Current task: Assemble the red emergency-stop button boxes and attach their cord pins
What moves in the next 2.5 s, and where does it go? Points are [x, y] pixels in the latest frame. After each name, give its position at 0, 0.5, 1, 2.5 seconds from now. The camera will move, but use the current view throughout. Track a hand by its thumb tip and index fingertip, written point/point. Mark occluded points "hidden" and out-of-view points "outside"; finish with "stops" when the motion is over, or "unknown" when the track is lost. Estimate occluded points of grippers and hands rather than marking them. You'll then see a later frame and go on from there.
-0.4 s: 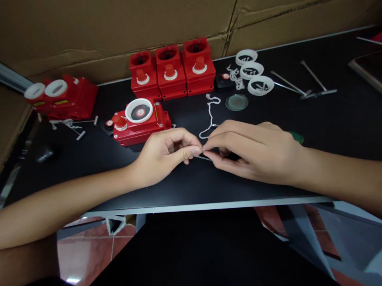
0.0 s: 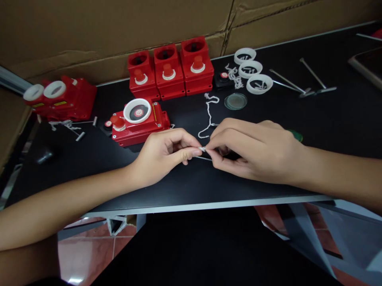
metal T-shaped pin with white cord: [208, 160] [225, 163] [224, 163] [210, 160]
right hand: [212, 147]/[211, 147] [229, 130]/[225, 133] [226, 133]/[223, 135] [222, 168]/[227, 168]

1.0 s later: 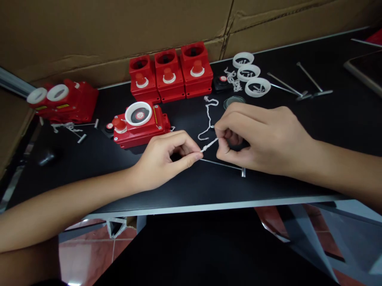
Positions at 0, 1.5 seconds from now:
metal T-shaped pin with white cord: [224, 164] [209, 162]
right hand: [225, 135]/[222, 137] [221, 169]/[227, 169]

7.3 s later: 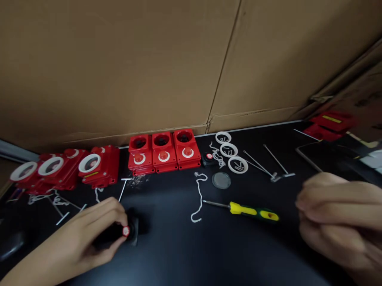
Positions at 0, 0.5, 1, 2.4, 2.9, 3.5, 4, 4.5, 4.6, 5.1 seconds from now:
black button insert with red label: [127, 230] [136, 266] outside stops
red box cover with round opening: [140, 152] [140, 152] [140, 152] [133, 154] [135, 161] [137, 167] [136, 179] [143, 198] [144, 201] [155, 210]
red box base with switch: [141, 169] [141, 169] [141, 169] [139, 170] [140, 173] [142, 181] [142, 192] [154, 203] [156, 205] [168, 219]
left hand: [120, 227]/[124, 231] [140, 230]/[143, 234] [130, 182]/[135, 169] [127, 168]/[133, 147] [133, 174]/[136, 152] [129, 186]/[137, 152] [122, 197]/[138, 161] [124, 215]/[146, 176] [126, 219]/[151, 181] [135, 221]/[169, 214]

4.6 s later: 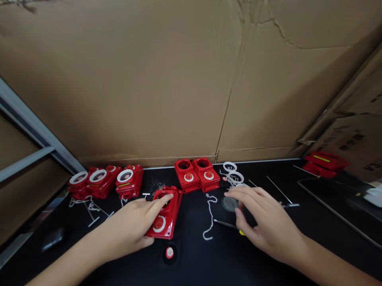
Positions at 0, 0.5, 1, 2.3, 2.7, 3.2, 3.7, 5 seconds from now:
black button insert with red label: [169, 253] [169, 253] [169, 253] hidden hidden [169, 213] [173, 230] hidden
red box cover with round opening: [164, 213] [174, 218] [177, 208] [180, 207] [180, 207] [180, 207] [181, 207] [198, 270]
red box base with switch: [173, 218] [184, 229] [188, 215] [184, 205] stops
left hand: [143, 233]/[169, 196] [153, 232]/[184, 227] [169, 229]/[182, 225] outside [173, 261]/[174, 275] [161, 210]/[163, 214] [166, 228]/[167, 231] outside/[190, 257]
right hand: [238, 203]/[225, 197] [235, 205]/[223, 198] [230, 210]/[220, 203] [232, 211]/[223, 205] [235, 206]/[226, 201] [231, 210]/[223, 206] [200, 221]/[192, 195] [241, 186]/[243, 184]

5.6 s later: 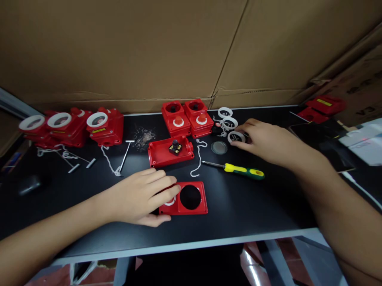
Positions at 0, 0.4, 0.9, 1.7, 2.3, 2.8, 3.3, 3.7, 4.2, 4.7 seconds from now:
white plastic ring: [236, 138] [273, 172] [223, 197] [190, 191] stops
right hand: [230, 142]/[236, 134] [272, 176]/[264, 166] [227, 205]/[221, 190] [194, 210]/[192, 178] [191, 210]/[188, 180] [193, 207]/[189, 181] [192, 207]/[188, 179] [192, 209]/[187, 180] [190, 209]/[189, 180] [199, 209]/[195, 187]

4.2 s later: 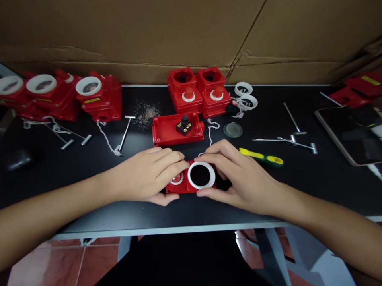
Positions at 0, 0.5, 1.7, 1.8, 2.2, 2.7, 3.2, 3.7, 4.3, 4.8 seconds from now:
right hand: [197, 194]/[196, 163] [207, 195]/[204, 172] [205, 188]/[198, 166] [204, 187]/[197, 165] [202, 188]/[197, 166] [199, 191]/[200, 164] [203, 190]/[196, 167] [202, 192]/[198, 170] [202, 190]/[201, 169] [200, 190]/[204, 169]

